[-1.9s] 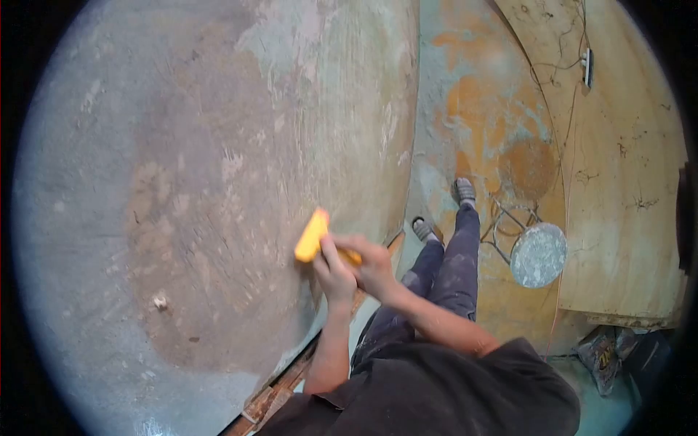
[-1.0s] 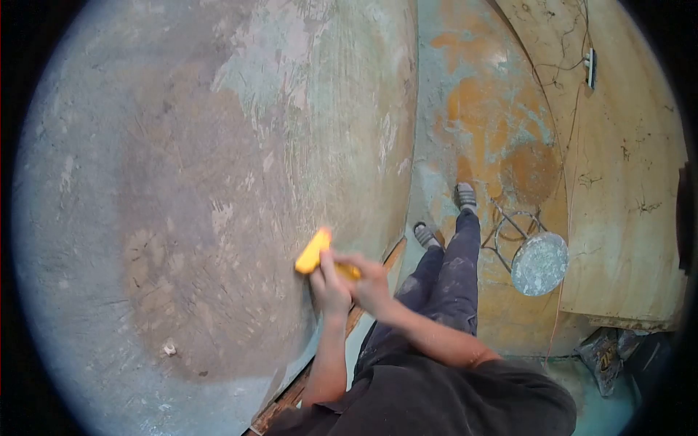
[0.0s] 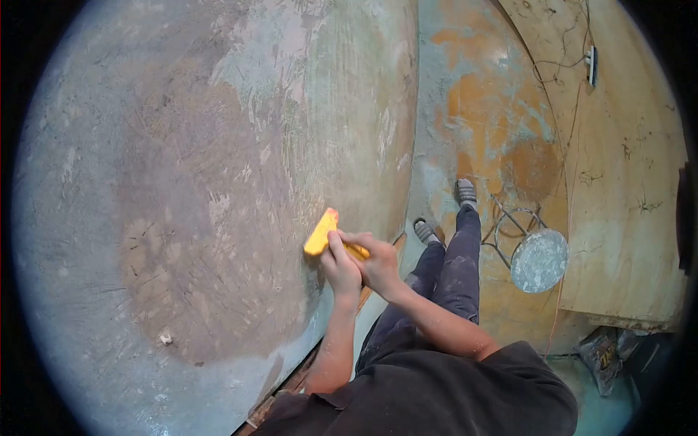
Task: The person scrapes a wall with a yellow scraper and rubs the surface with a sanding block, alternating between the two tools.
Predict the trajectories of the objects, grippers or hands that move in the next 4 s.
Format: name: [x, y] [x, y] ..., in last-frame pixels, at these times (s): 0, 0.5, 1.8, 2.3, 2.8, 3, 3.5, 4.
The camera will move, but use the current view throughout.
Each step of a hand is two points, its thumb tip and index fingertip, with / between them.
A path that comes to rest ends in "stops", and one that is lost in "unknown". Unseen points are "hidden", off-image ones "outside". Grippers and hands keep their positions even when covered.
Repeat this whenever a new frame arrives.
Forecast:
yellow scraper: [327, 237] [320, 207] [323, 191] [317, 220] [317, 238] [301, 211] [282, 204] [292, 211]
left hand: [335, 231]/[353, 232] [332, 218]/[348, 222] [331, 201]/[346, 206] [325, 219]/[337, 215] [315, 237]/[327, 227] [311, 221]/[329, 219] [294, 219]/[303, 209] [297, 205]/[320, 198]
right hand: [342, 253]/[344, 233] [333, 232]/[337, 215] [338, 225]/[342, 209] [333, 232]/[336, 215] [327, 248]/[329, 225] [321, 240]/[322, 218] [302, 234]/[303, 211] [308, 219]/[313, 196]

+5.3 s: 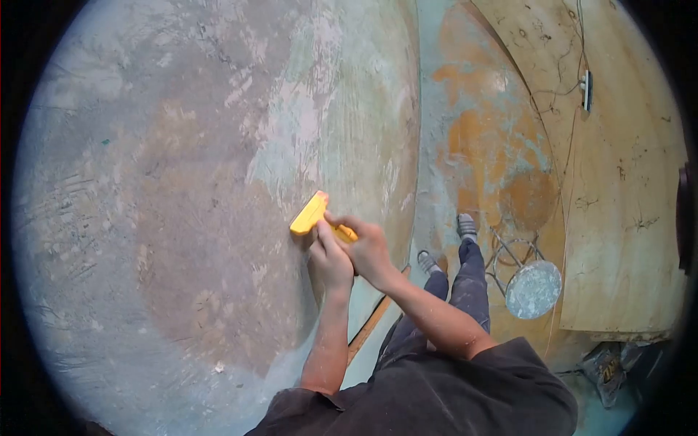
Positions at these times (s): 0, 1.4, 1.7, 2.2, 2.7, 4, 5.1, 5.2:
yellow scraper: [316, 217] [416, 219] [489, 149] outside outside outside outside outside
grey-brown sanding block: hidden [416, 277] [462, 207] [508, 20] outside outside [525, 42] [513, 87]
left hand: [322, 234]/[334, 235] [410, 225]/[424, 225] [461, 157]/[471, 156] outside/[512, 7] outside outside [522, 46]/[506, 43] [509, 90]/[494, 89]
right hand: [328, 245]/[332, 228] [427, 234]/[434, 215] [493, 164]/[493, 168] [516, 15]/[511, 13] outside outside outside outside

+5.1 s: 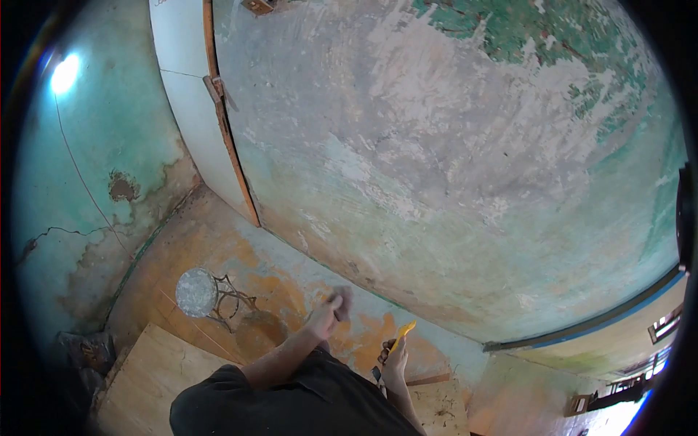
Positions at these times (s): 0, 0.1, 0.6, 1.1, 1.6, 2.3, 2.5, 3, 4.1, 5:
yellow scraper: [404, 334] [402, 325] [385, 259] [341, 222] [339, 206] [326, 207] [321, 203] [318, 206] [346, 220] [360, 222]
grey-brown sanding block: [341, 302] [318, 273] [283, 155] [257, 120] [295, 128] [276, 126] [244, 125] [276, 125] [285, 122] [290, 127]
left hand: [338, 293]/[345, 289] [316, 265]/[321, 262] [282, 150]/[281, 146] [264, 116]/[266, 117] [291, 123]/[286, 121] [274, 122]/[270, 120] [252, 120]/[253, 122] [279, 123]/[270, 120] [302, 116]/[290, 118] [323, 135]/[307, 134]
right hand: [406, 337]/[390, 344] [403, 330]/[391, 338] [383, 262]/[379, 271] [341, 227]/[342, 235] [338, 212]/[339, 220] [327, 210]/[330, 218] [321, 207]/[328, 215] [320, 209]/[327, 217] [348, 226]/[356, 233] [363, 230]/[370, 235]

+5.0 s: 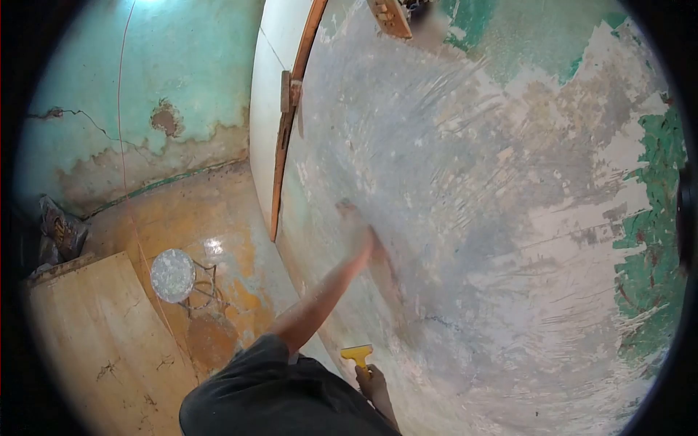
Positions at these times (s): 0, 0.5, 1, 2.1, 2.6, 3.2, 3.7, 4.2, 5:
yellow scraper: [358, 356] [355, 353] [380, 346] [383, 340] [416, 331] [408, 338] [452, 375] [434, 386] [424, 385]
grey-brown sanding block: [347, 209] [339, 208] [339, 201] [338, 194] [363, 239] [403, 250] [409, 158] [461, 190] [465, 235]
left hand: [380, 247]/[363, 230] [367, 228]/[355, 214] [371, 227]/[353, 206] [359, 212]/[341, 195] [372, 249]/[366, 226] [408, 248]/[406, 217] [449, 247]/[457, 212] [488, 228]/[474, 201] [476, 265]/[474, 217]
right hand: [355, 369]/[359, 373] [353, 367]/[359, 369] [377, 367]/[392, 359] [381, 359]/[395, 352] [407, 348]/[419, 345] [402, 355]/[414, 352] [433, 386]/[445, 386] [421, 401]/[434, 396] [417, 402]/[428, 397]

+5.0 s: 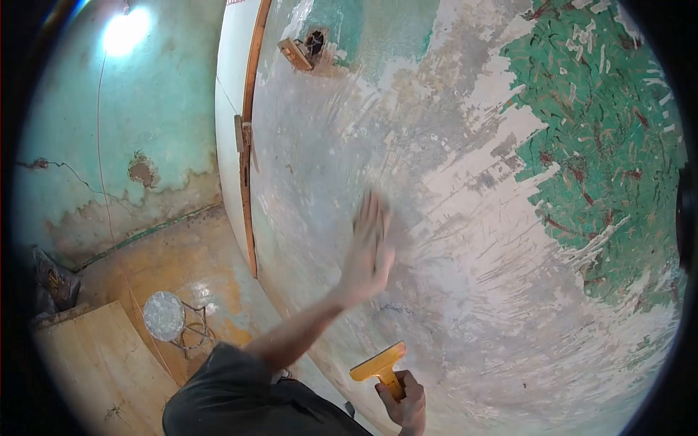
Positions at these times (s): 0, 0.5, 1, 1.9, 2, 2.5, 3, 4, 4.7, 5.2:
yellow scraper: [383, 368] [410, 350] [352, 284] [340, 223] [357, 203] [338, 223] [329, 210] [351, 153] [329, 158] [331, 151]
grey-brown sanding block: [372, 215] [365, 242] [306, 294] [284, 276] [281, 278] [272, 275] [267, 279] [258, 269] [254, 256] [250, 261]
left hand: [390, 239]/[377, 198] [379, 251]/[379, 221] [307, 304]/[323, 295] [280, 278]/[292, 281] [280, 280]/[293, 283] [268, 276]/[282, 280] [262, 280]/[276, 284] [253, 269]/[266, 274] [248, 257]/[261, 259] [243, 261]/[254, 265]
right hand: [378, 386]/[391, 381] [396, 362]/[390, 358] [347, 294]/[334, 294] [335, 226]/[318, 237] [340, 214]/[322, 226] [328, 229]/[310, 238] [325, 209]/[308, 222] [348, 159]/[328, 174] [326, 157]/[307, 173] [326, 148]/[312, 163]

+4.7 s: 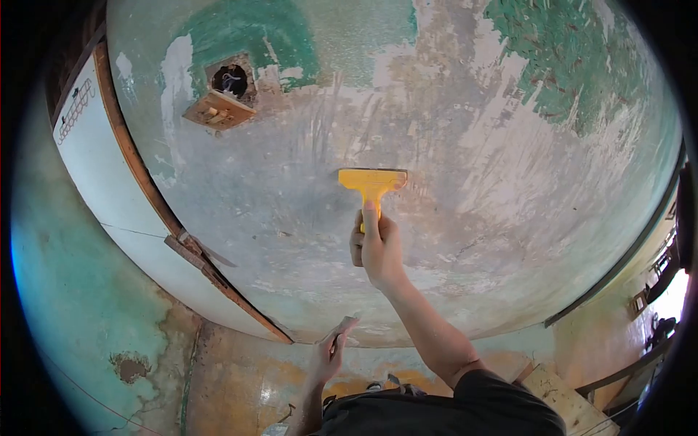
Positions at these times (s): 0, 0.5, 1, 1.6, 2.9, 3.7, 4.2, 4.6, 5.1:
yellow scraper: [372, 187] [371, 180] [379, 180] [386, 172] [375, 147] [365, 202] [366, 202] [364, 216] [366, 214]
grey-brown sanding block: [344, 329] [343, 337] [344, 338] [351, 341] [344, 347] [345, 340] [345, 345] [344, 347] [324, 336]
left hand: [343, 335]/[350, 325] [341, 343]/[347, 335] [342, 345]/[350, 333] [349, 346]/[358, 334] [343, 353]/[352, 340] [343, 348]/[349, 334] [342, 356]/[346, 343] [340, 360]/[344, 348] [326, 350]/[329, 338]
right hand: [371, 189]/[359, 219] [368, 181]/[357, 206] [377, 189]/[366, 215] [387, 191]/[376, 212] [365, 179]/[356, 203] [366, 219]/[355, 240] [365, 218]/[355, 240] [361, 224]/[354, 245] [367, 231]/[359, 251]

